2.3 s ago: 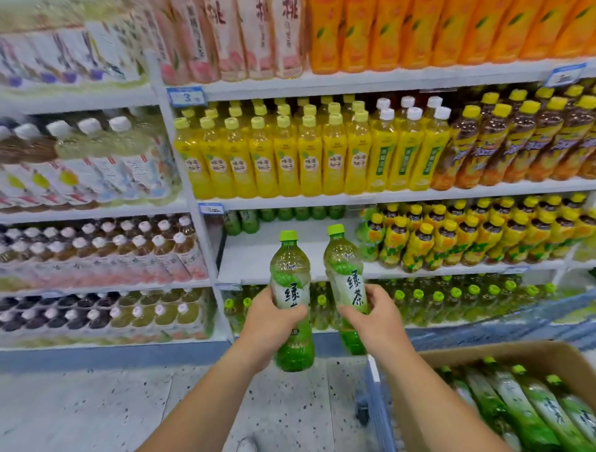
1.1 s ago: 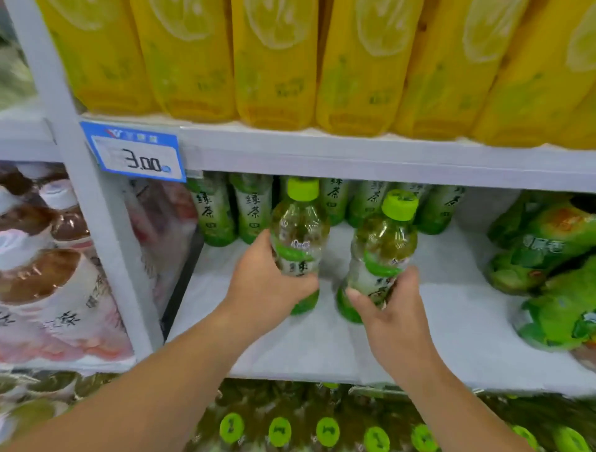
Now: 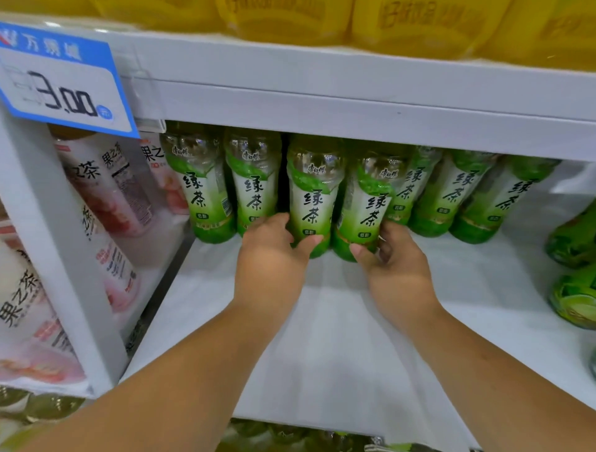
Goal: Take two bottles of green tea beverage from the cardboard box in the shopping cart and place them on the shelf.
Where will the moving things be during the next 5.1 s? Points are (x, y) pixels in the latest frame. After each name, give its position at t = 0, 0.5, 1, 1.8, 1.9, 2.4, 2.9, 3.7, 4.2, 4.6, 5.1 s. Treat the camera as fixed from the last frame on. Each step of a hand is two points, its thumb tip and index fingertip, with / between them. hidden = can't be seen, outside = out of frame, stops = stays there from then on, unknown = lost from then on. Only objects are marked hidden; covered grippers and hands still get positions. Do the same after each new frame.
green tea bottle: (313, 194) (311, 190) (310, 194) (312, 209) stops
green tea bottle: (370, 200) (366, 197) (364, 202) (366, 214) stops
left hand: (319, 233)/(297, 241) (316, 227)/(299, 232) (314, 228)/(296, 231) (328, 328)/(314, 324) (346, 391)/(326, 367) unknown
right hand: (352, 247)/(362, 223) (346, 242)/(359, 220) (350, 244)/(360, 218) (398, 347)/(391, 328) (430, 422)/(416, 381) unknown

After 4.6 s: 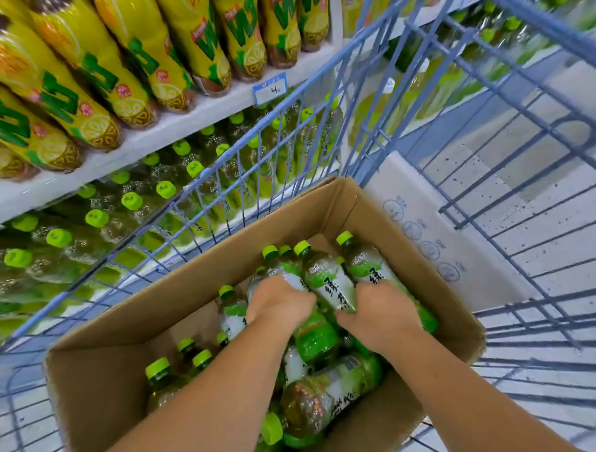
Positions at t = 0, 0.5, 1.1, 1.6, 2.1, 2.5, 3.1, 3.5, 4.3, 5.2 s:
green tea bottle: (296, 303) (288, 316) outside hidden hidden hidden outside outside outside outside
green tea bottle: (331, 287) (340, 302) hidden hidden hidden hidden outside outside outside outside
left hand: (315, 294)/(299, 303) (307, 330)/(291, 307) unknown
right hand: (334, 308)/(357, 305) (337, 318)/(353, 316) outside unknown

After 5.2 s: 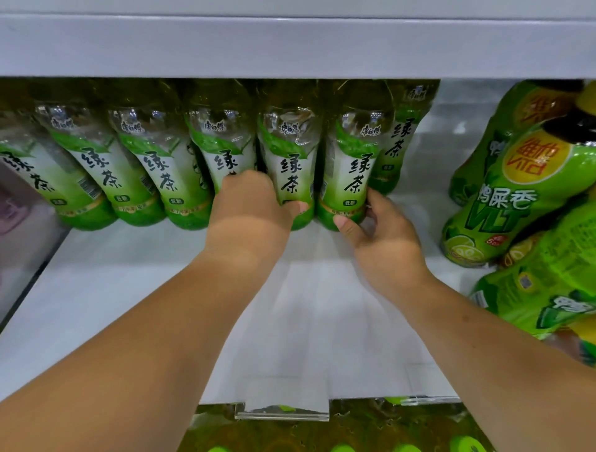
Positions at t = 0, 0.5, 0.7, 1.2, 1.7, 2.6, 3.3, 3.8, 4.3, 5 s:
green tea bottle: (291, 157) (289, 157) (291, 159) (290, 180) stops
green tea bottle: (354, 158) (354, 160) (354, 161) (349, 181) stops
left hand: (308, 197)/(272, 208) (304, 197)/(278, 211) (294, 202)/(278, 214) (279, 268)/(266, 259) unknown
right hand: (335, 217)/(346, 188) (335, 215)/(345, 188) (336, 214)/(344, 191) (380, 269)/(384, 256) unknown

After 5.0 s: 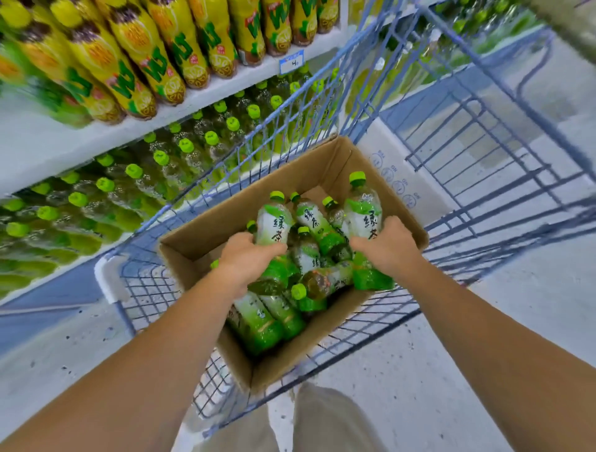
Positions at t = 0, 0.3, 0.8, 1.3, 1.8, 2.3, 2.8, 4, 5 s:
green tea bottle: (275, 239) (243, 244) outside outside outside outside outside outside outside
green tea bottle: (366, 231) (358, 235) (175, 222) outside outside outside outside outside outside
left hand: (290, 246)/(278, 250) (268, 265)/(252, 245) outside outside outside outside outside outside outside
right hand: (350, 241)/(374, 236) (338, 244)/(366, 233) (75, 245)/(124, 198) outside outside outside outside outside outside

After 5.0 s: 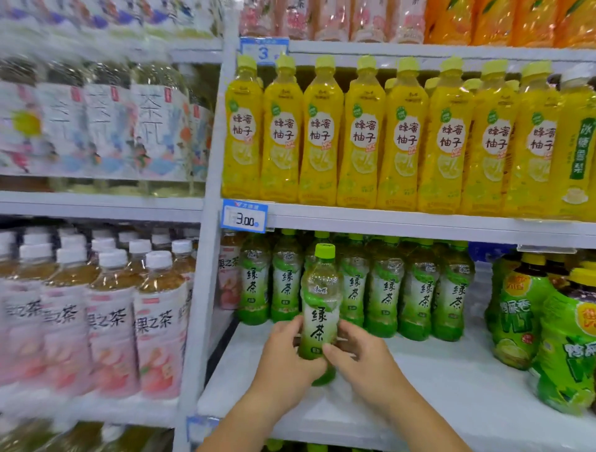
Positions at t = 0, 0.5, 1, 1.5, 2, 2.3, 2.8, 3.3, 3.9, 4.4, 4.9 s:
green tea bottle: (320, 315) (246, 285) (246, 283) stops
left hand: (329, 360)/(326, 322) (243, 332)/(225, 304) (240, 321)/(224, 311) (248, 332)/(234, 312) (256, 315)/(247, 318) (320, 310)/(302, 316) unknown
right hand: (318, 348)/(315, 326) (243, 325)/(243, 320) (241, 318)/(240, 311) (250, 322)/(253, 317) (320, 330)/(322, 328) (453, 350)/(442, 350) unknown

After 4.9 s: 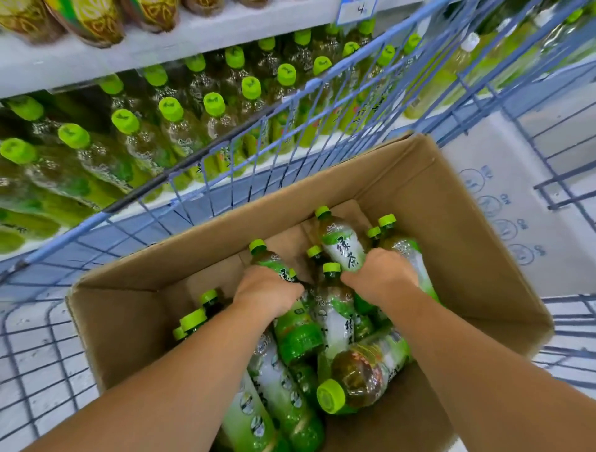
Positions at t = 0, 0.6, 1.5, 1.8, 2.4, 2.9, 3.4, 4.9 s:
green tea bottle: (284, 303) (275, 313) hidden hidden hidden hidden outside outside
green tea bottle: (346, 253) (383, 270) hidden hidden hidden hidden outside outside
left hand: (302, 286)/(280, 291) (308, 305)/(274, 282) unknown
right hand: (341, 272)/(368, 274) (369, 292)/(373, 287) unknown

